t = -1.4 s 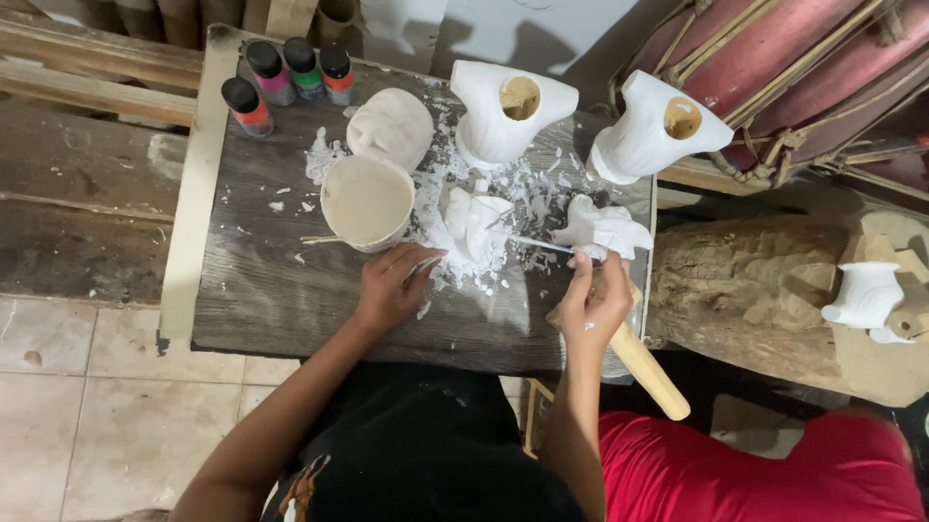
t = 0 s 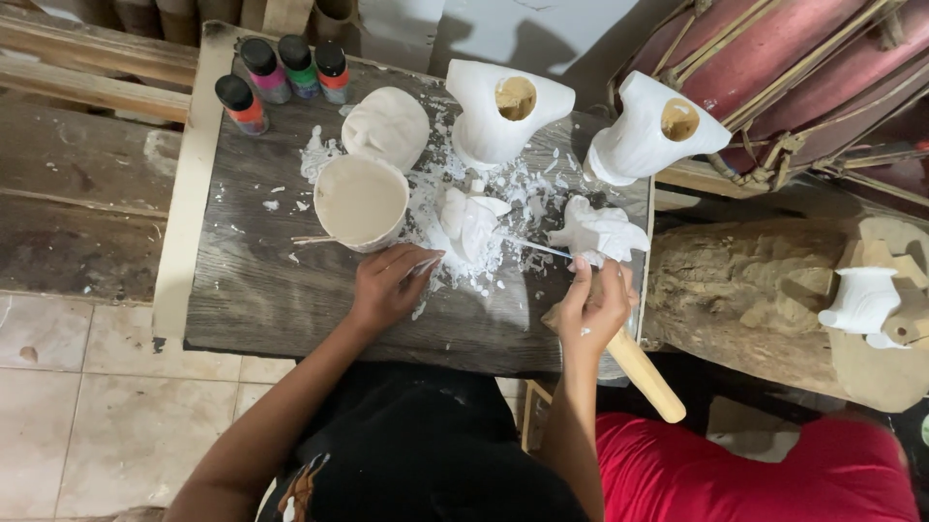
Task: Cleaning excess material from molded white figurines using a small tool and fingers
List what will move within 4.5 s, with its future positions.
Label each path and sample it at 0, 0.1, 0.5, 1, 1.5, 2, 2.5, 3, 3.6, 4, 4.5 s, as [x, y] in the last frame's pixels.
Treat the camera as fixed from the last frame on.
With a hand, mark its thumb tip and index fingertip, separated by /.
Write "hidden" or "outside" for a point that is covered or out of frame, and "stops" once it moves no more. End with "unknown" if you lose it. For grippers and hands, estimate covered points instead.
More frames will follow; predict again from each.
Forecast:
right hand: [583, 258]/[577, 276] [582, 260]/[577, 276] [584, 249]/[577, 272] [577, 252]/[572, 271] [573, 252]/[570, 272] [568, 256]/[562, 273] [568, 245]/[561, 264] [567, 250]/[561, 266] [568, 263]/[562, 276] [572, 243]/[569, 265] [564, 244]/[564, 267]

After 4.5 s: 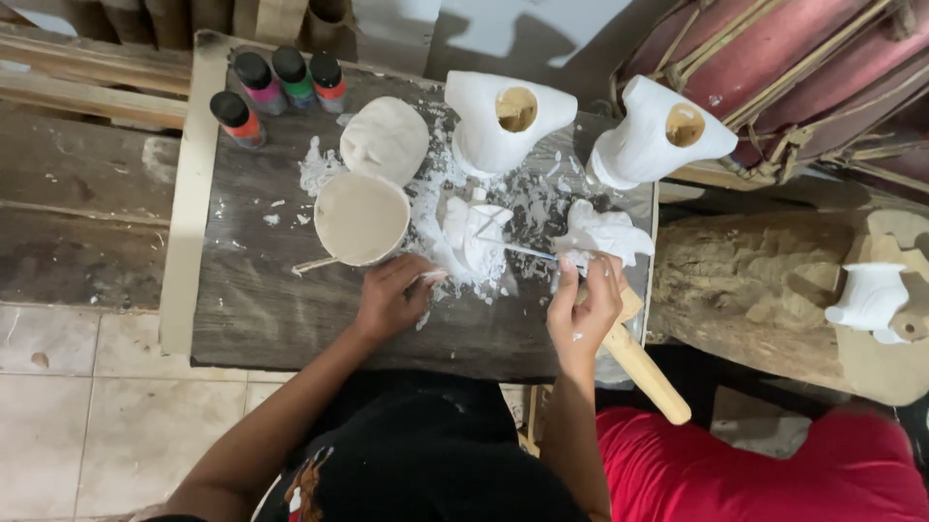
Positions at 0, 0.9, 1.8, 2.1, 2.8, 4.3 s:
thin white-coated brush tool: [540, 255] [533, 247] [527, 240] [526, 248] [529, 261] [374, 211]
right hand: [568, 259]/[569, 281] [563, 248]/[568, 271] [557, 247]/[561, 266] [556, 253]/[560, 274] [556, 263]/[560, 290] [383, 218]/[373, 227]

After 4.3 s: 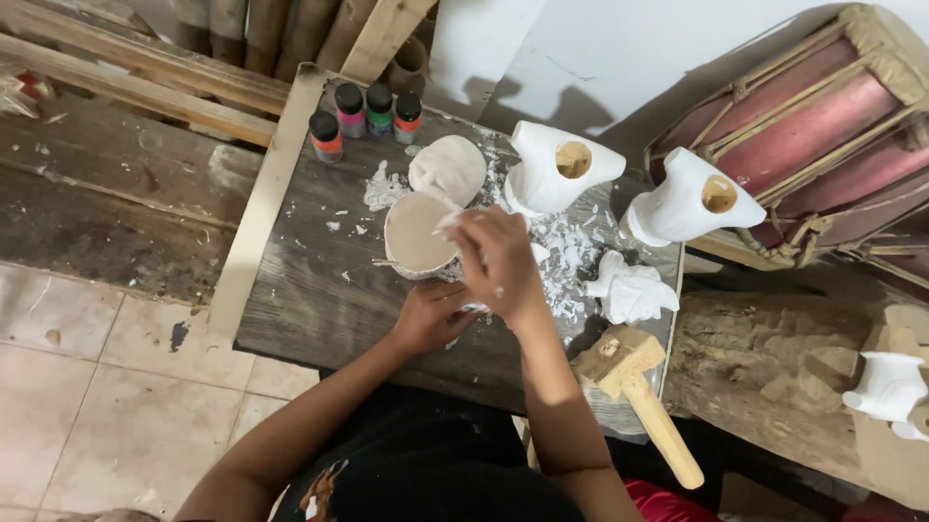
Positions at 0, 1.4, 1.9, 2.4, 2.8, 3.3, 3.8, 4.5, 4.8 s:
thin white-coated brush tool: [447, 225] [568, 271] [572, 276] [579, 280] [584, 281] [586, 278] [583, 294] [588, 287] [581, 282]
right hand: [454, 231]/[442, 239] [617, 283]/[600, 293] [622, 286]/[603, 291] [627, 291]/[607, 297] [631, 290]/[610, 298] [634, 291]/[614, 297] [627, 301]/[609, 308] [629, 293]/[611, 304] [628, 292]/[608, 299]

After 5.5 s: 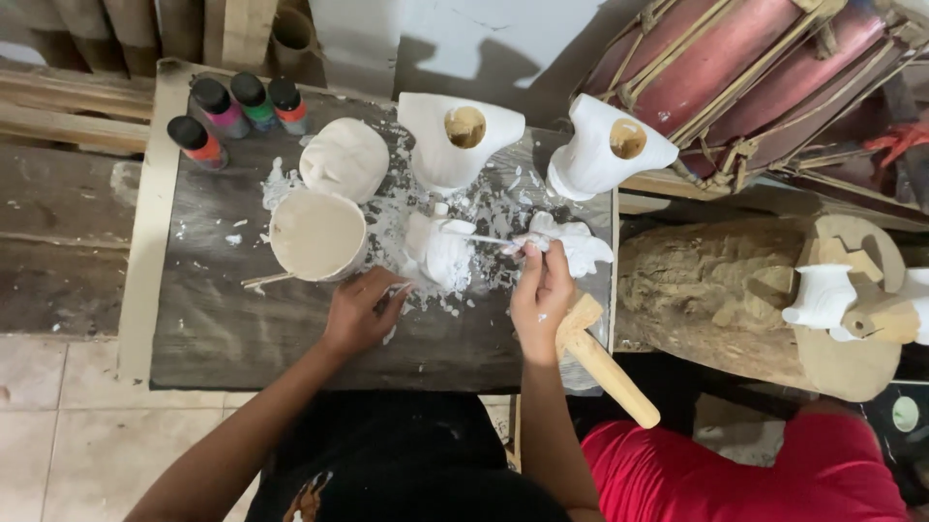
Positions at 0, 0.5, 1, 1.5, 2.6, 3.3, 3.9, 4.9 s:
thin white-coated brush tool: [496, 241] [490, 257] [484, 240] [490, 252] [472, 244] [482, 273] stops
left hand: [408, 289]/[408, 283] [405, 287]/[405, 282] [403, 292]/[407, 285] [407, 297]/[404, 289] [387, 286]/[394, 283] [393, 291]/[399, 283] stops
right hand: [538, 251]/[524, 265] [532, 252]/[513, 264] [524, 250]/[514, 260] [534, 257]/[520, 268] [509, 250]/[502, 265] [526, 277]/[514, 289] stops

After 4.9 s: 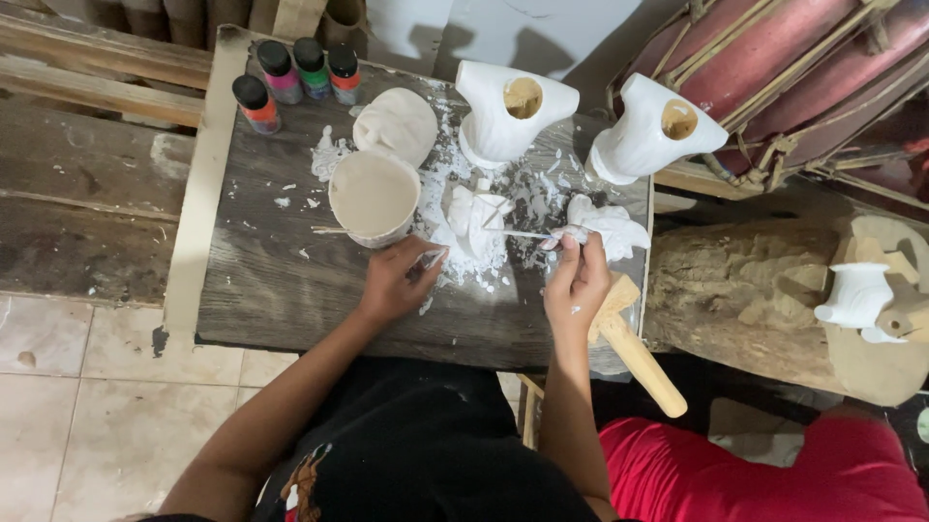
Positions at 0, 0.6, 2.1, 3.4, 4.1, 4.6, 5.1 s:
thin white-coated brush tool: [533, 235] [526, 240] [527, 229] [528, 235] [536, 227] [575, 225] [583, 227]
right hand: [574, 244]/[558, 254] [574, 248]/[556, 253] [572, 245]/[555, 249] [572, 240]/[556, 247] [581, 229]/[565, 241] [633, 212]/[621, 217] [635, 213]/[626, 214]

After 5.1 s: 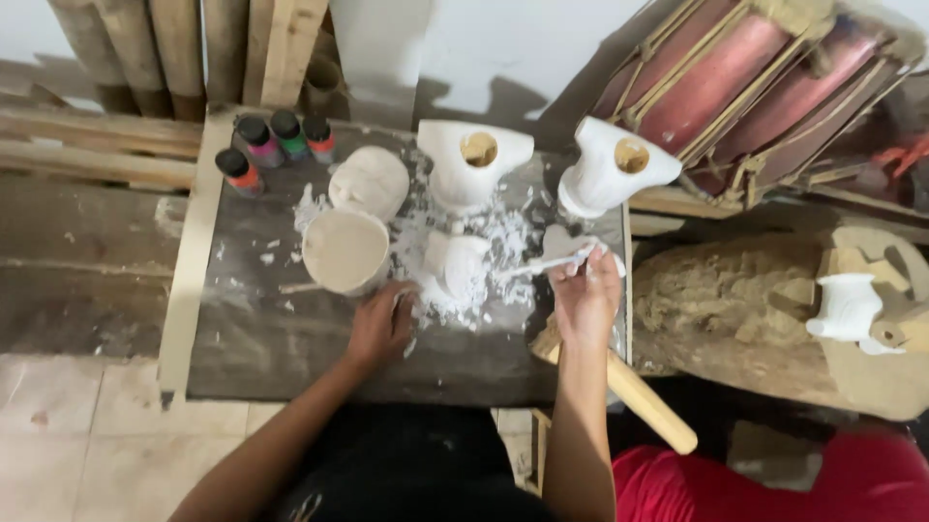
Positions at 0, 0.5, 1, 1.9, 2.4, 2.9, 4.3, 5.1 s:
thin white-coated brush tool: [550, 264] [557, 268] [550, 267] [541, 255] [508, 259] stops
left hand: [412, 296]/[415, 288] [411, 291]/[412, 286] [404, 294]/[408, 292] [423, 297]/[423, 290] [434, 293]/[432, 291] [433, 289]/[428, 287] [435, 297]/[430, 292] [425, 290]/[425, 287]
right hand: [597, 248]/[589, 249] [605, 254]/[595, 253] [607, 255]/[593, 256] [600, 250]/[590, 251] [550, 250]/[538, 259] stops

